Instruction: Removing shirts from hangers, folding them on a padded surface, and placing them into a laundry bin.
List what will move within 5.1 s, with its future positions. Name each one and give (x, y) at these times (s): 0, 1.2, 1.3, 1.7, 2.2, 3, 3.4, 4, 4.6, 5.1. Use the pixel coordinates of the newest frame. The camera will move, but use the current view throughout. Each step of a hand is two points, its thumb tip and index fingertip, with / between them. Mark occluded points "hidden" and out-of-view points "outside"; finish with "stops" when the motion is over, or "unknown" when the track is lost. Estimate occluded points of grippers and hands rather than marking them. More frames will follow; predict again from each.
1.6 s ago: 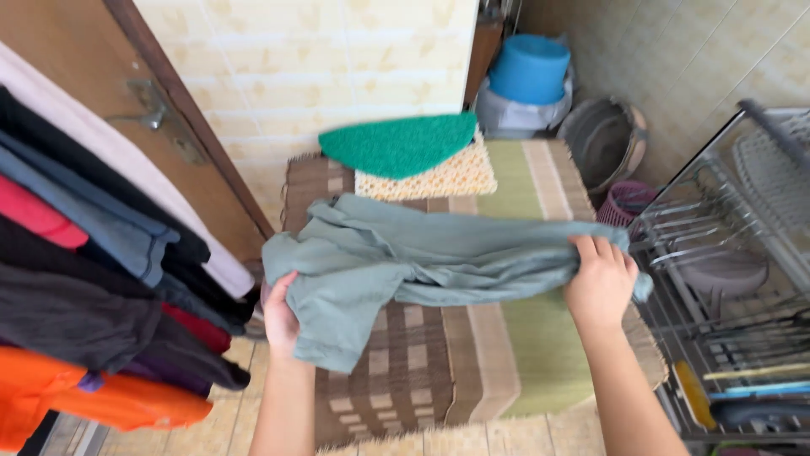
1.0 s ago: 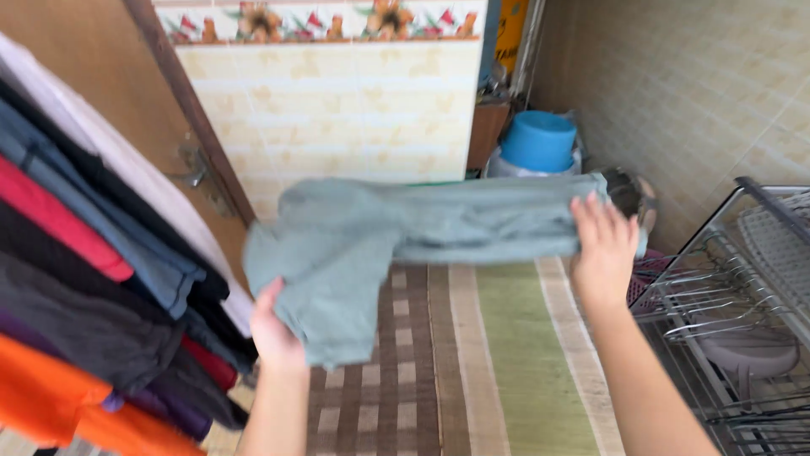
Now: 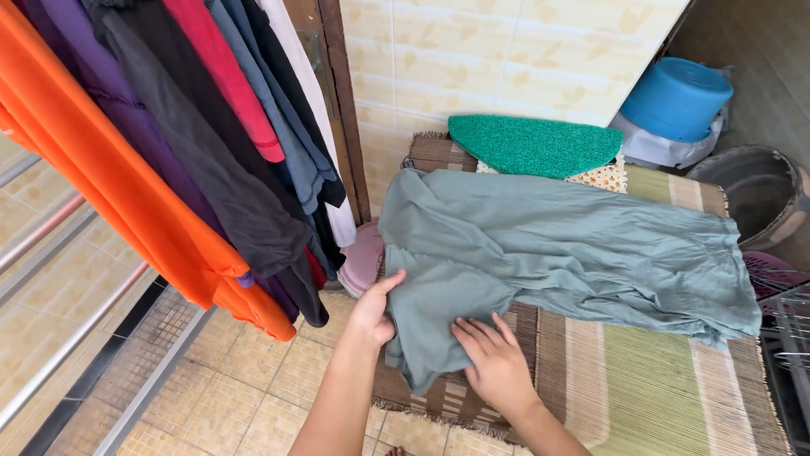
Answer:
sage green shirt: (551, 253) (545, 241) (546, 239) (577, 240) (572, 239) (552, 238) (552, 229) (593, 232) (617, 258) (617, 254)
left hand: (406, 270)/(413, 268) (375, 265)/(367, 281) (375, 260)/(373, 271) (424, 206)/(394, 190) (389, 219)/(389, 243) (416, 218)/(382, 224) (409, 217)/(393, 221) (555, 214)/(539, 191) (556, 261)/(552, 241) (546, 227)/(548, 204)
right hand: (469, 357)/(453, 327) (475, 329)/(459, 332) (491, 303)/(469, 300) (483, 175)/(492, 179) (489, 213)/(496, 193) (431, 206)/(430, 181) (407, 215)/(425, 173) (485, 251)/(503, 226) (581, 300)/(597, 301) (528, 281)/(557, 256)

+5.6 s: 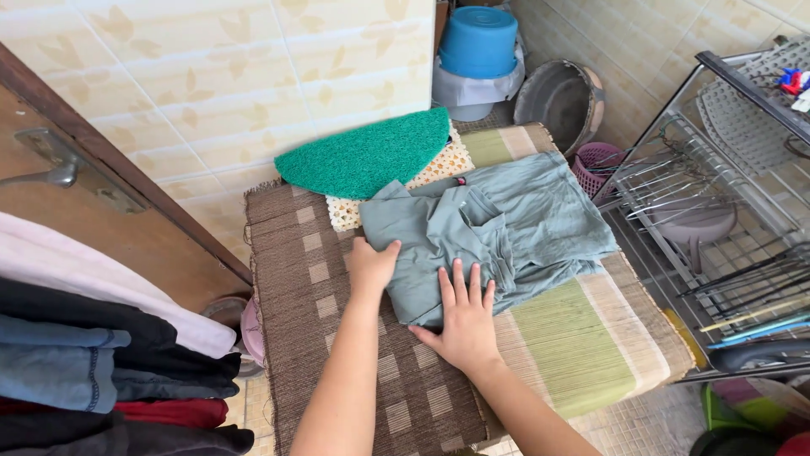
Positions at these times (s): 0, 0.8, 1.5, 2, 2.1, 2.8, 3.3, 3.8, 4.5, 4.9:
sage green shirt: (487, 237) (507, 245) (524, 246) (514, 262) (509, 266) (516, 255) (530, 268) (577, 284) (700, 414) outside
left hand: (400, 242)/(369, 240) (482, 229)/(480, 204) (468, 208)/(463, 194) (551, 212)/(545, 190) (548, 215)/(537, 189) (514, 195)/(485, 189) (530, 203)/(496, 202) (560, 261)/(535, 242) (706, 380)/(689, 364) outside
right hand: (409, 332)/(443, 271) (508, 300)/(501, 305) (593, 258)/(581, 251) (545, 250)/(555, 221) (540, 258)/(555, 228) (576, 277)/(573, 273) (595, 265)/(579, 265) (683, 281)/(655, 289) outside outside

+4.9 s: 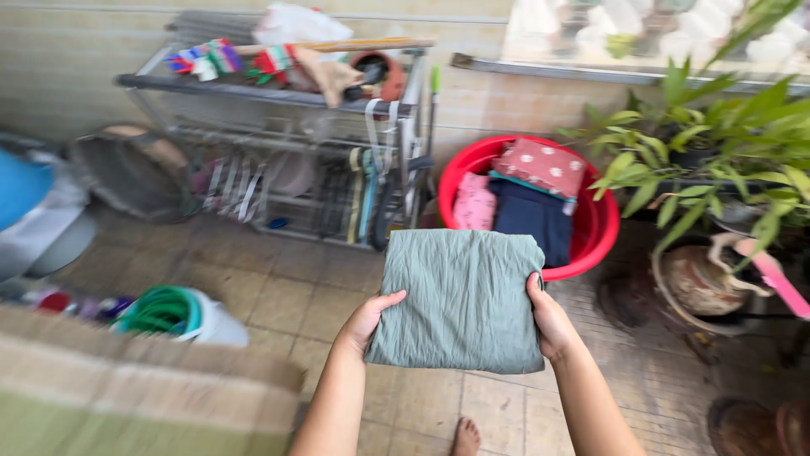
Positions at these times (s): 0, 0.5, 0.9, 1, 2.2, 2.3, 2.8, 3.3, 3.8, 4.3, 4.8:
sage green shirt: (461, 299) (509, 286) (508, 280) (512, 280) (515, 262) (515, 263) (522, 260) (522, 260) (522, 260) (522, 260) hidden
left hand: (413, 295)/(414, 285) (477, 248)/(471, 243) (486, 233)/(478, 228) (487, 234)/(479, 229) (520, 225)/(522, 209) (520, 226)/(522, 210) (522, 226)/(523, 210) (534, 205)/(530, 185) (609, 157)/(617, 124) (794, 175)/outside outside
right hand: (529, 270)/(512, 283) (573, 252)/(561, 263) (566, 252)/(566, 251) (568, 249)/(567, 248) (533, 232)/(543, 221) (532, 234)/(543, 223) (533, 233)/(544, 222) (549, 212)/(569, 197) (649, 175)/(700, 160) outside outside

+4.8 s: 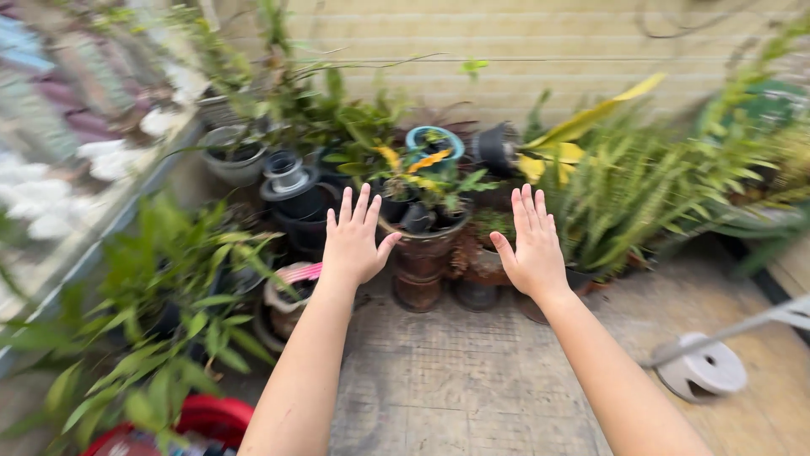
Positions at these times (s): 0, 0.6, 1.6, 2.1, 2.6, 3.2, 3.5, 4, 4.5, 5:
left hand: (400, 235)/(377, 201) (545, 185)/(536, 147) outside outside outside unknown
right hand: (490, 235)/(513, 194) (648, 225)/(695, 193) outside unknown

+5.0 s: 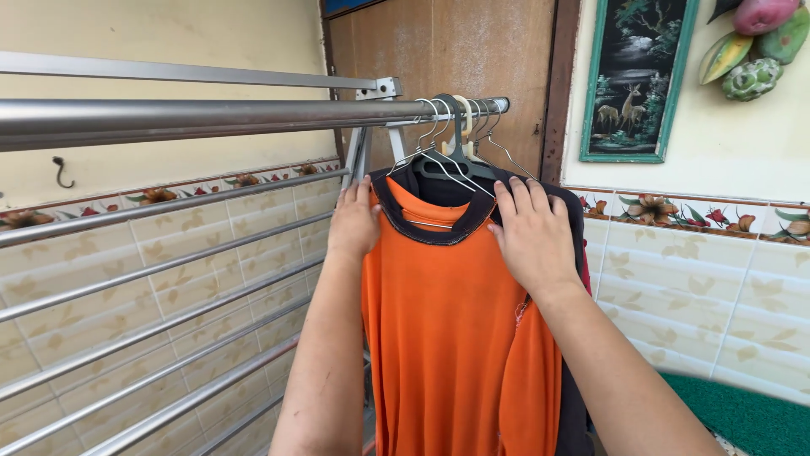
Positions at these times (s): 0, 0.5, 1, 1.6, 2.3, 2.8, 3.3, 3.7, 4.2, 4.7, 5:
orange shirt with black collar: (449, 336) (449, 336) (442, 293) (455, 376) outside outside outside outside outside outside outside
white wire hanger: (424, 152) (424, 152) (436, 114) (454, 186) (405, 382) outside outside outside outside outside outside
left hand: (378, 205)/(366, 178) (358, 197)/(359, 207) (360, 161)/(364, 170) (367, 229)/(370, 237) (297, 455)/outside outside outside outside outside outside outside
right hand: (491, 226)/(497, 185) (496, 205)/(509, 202) (511, 175)/(525, 174) (535, 259)/(544, 261) outside outside outside outside unknown

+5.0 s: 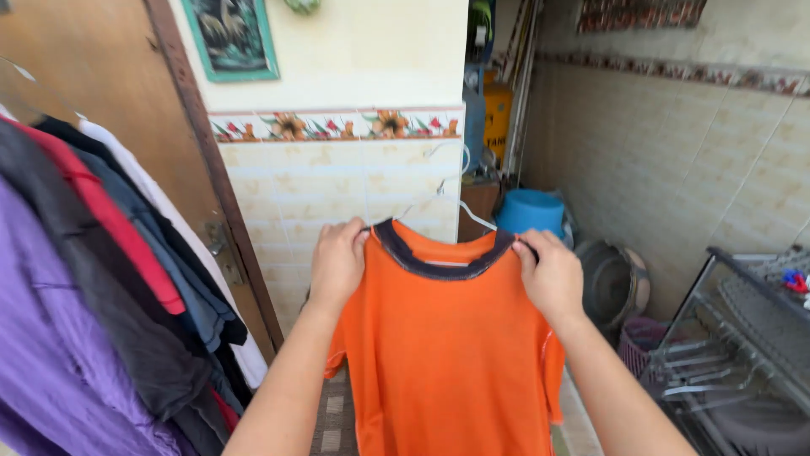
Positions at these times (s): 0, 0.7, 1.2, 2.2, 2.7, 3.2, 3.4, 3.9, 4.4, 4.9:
orange shirt with black collar: (449, 355) (456, 414) (466, 419) (463, 415) (444, 416) (450, 429) (451, 425) (465, 401) stops
white wire hanger: (440, 193) (427, 313) (415, 321) (402, 316) (412, 318) (459, 312) (485, 311) (541, 336) (687, 389) outside
left hand: (364, 234)/(364, 238) (422, 339)/(425, 328) (455, 340)/(455, 340) (440, 328)/(444, 328) (372, 345)/(368, 339) (359, 355)/(362, 347) (371, 357)/(374, 335) (460, 333)/(461, 333) (581, 356)/(584, 356) outside
right hand: (516, 243)/(518, 243) (487, 342)/(488, 345) (485, 342)/(483, 345) (456, 335)/(455, 324) (453, 326)/(451, 331) (502, 328)/(497, 331) (525, 333)/(519, 337) (579, 372)/(572, 371) outside outside

